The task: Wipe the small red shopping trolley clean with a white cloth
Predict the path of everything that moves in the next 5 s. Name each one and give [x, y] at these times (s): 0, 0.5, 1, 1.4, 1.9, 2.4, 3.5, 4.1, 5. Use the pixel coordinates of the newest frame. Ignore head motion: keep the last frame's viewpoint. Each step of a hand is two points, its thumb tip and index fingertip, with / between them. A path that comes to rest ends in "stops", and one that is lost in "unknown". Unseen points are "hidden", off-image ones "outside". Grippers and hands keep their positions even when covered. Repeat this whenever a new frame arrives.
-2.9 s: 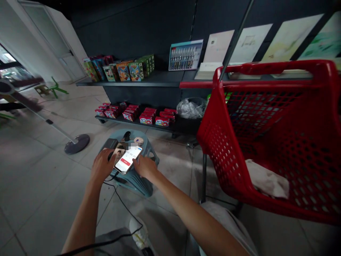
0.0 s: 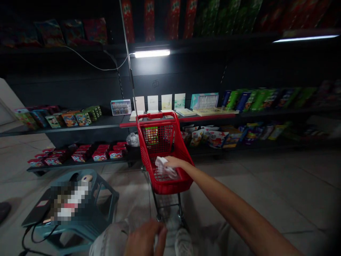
small red shopping trolley: [163, 151] [166, 150] [166, 147] [165, 149] [165, 150] [166, 148] [167, 150] [166, 154] [160, 160]
white cloth: [165, 167] [166, 181] [172, 182] [179, 179] [180, 180] [170, 180] [177, 195] [188, 175] [177, 161]
right hand: [164, 162]/[164, 162] [176, 192]/[162, 184] [172, 187]/[163, 179] [187, 182]/[176, 178] [191, 183]/[179, 182] [170, 187]/[162, 183] [177, 187]/[178, 184] [190, 182]/[187, 181] [178, 161]/[178, 163]

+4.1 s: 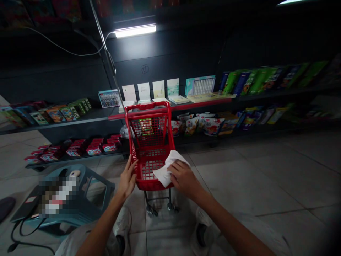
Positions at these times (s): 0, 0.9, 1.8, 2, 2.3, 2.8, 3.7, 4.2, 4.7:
small red shopping trolley: [151, 146] [145, 152] [157, 148] [161, 144] [160, 144] [163, 142] [158, 144] stops
white cloth: [169, 168] [160, 154] [154, 162] [149, 163] [177, 142] [162, 153] [156, 172] [160, 169] hidden
left hand: [134, 174]/[138, 160] [114, 180]/[124, 171] [140, 175]/[137, 186] [136, 171]/[132, 183] [136, 170]/[131, 181] [135, 170]/[132, 181] [142, 167]/[140, 176] stops
right hand: [171, 174]/[167, 173] [160, 154]/[161, 155] [150, 165]/[150, 166] [147, 165]/[148, 166] [174, 145]/[174, 145] [164, 163]/[157, 158] [148, 177]/[150, 168] [155, 171]/[158, 164] unknown

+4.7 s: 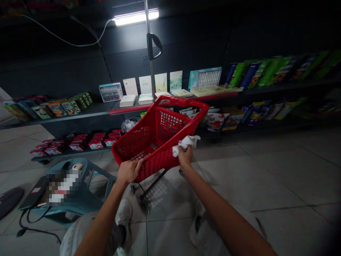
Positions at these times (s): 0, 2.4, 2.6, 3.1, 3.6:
small red shopping trolley: [159, 138] [157, 137] [155, 140] [156, 138] [154, 144]
white cloth: hidden [153, 167] [172, 132] [132, 162] [172, 131]
left hand: [142, 161]/[139, 168] [141, 161]/[137, 170] [140, 163]/[137, 171] [137, 168]/[134, 172] [136, 168]/[130, 177]

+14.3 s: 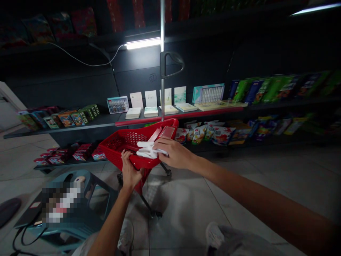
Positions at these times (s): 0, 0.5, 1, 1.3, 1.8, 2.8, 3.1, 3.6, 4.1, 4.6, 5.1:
small red shopping trolley: [139, 149] [139, 150] [139, 150] [140, 150] [140, 150] [141, 163] [146, 163] [150, 159] [142, 161] [141, 155] [142, 156]
white cloth: [149, 149] [151, 141] [153, 142] [161, 133] [150, 145] [181, 115] [176, 106] [180, 128] [169, 149] [150, 163] [149, 159]
left hand: [141, 166]/[133, 154] [140, 165]/[130, 155] [140, 166]/[130, 154] [139, 166]/[130, 155] [149, 174]/[143, 157] [112, 177]/[114, 179] [105, 181]/[110, 182] [97, 166]/[103, 162] [152, 178]/[157, 176] [114, 166]/[123, 170] [128, 169]/[131, 163]
right hand: [160, 151]/[154, 152] [163, 144]/[157, 143] [161, 140]/[160, 139] [169, 133]/[168, 132] [157, 149]/[155, 148] [190, 118]/[188, 114] [185, 102]/[182, 96] [188, 127]/[182, 123] [175, 152]/[171, 138] [160, 163]/[153, 158] [159, 158]/[152, 152]

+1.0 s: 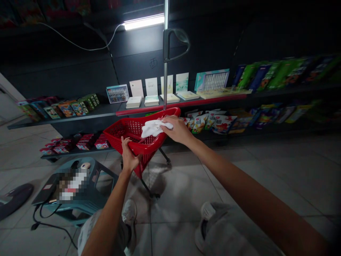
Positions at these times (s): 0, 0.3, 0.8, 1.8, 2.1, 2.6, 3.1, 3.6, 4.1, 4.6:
small red shopping trolley: [140, 137] [141, 136] [141, 135] [143, 147] [147, 147] [151, 143] [144, 145] [142, 140] [143, 141] [143, 144]
white cloth: [154, 128] [161, 119] [151, 130] [181, 101] [176, 91] [180, 114] [169, 134] [151, 147] [150, 145] [173, 136]
left hand: [142, 151]/[132, 141] [141, 151]/[132, 141] [150, 157]/[145, 142] [116, 160]/[118, 161] [109, 162]/[114, 164] [101, 150]/[107, 147] [153, 159]/[158, 157] [118, 150]/[126, 153] [131, 153]/[133, 147] [121, 148]/[119, 146]
right hand: [162, 126]/[161, 125] [169, 119]/[168, 118] [158, 134]/[155, 132] [190, 103]/[189, 99] [186, 86]/[183, 80] [188, 112]/[182, 108] [175, 136]/[171, 123] [161, 147]/[154, 143] [159, 144]/[153, 138] [181, 135]/[176, 131]

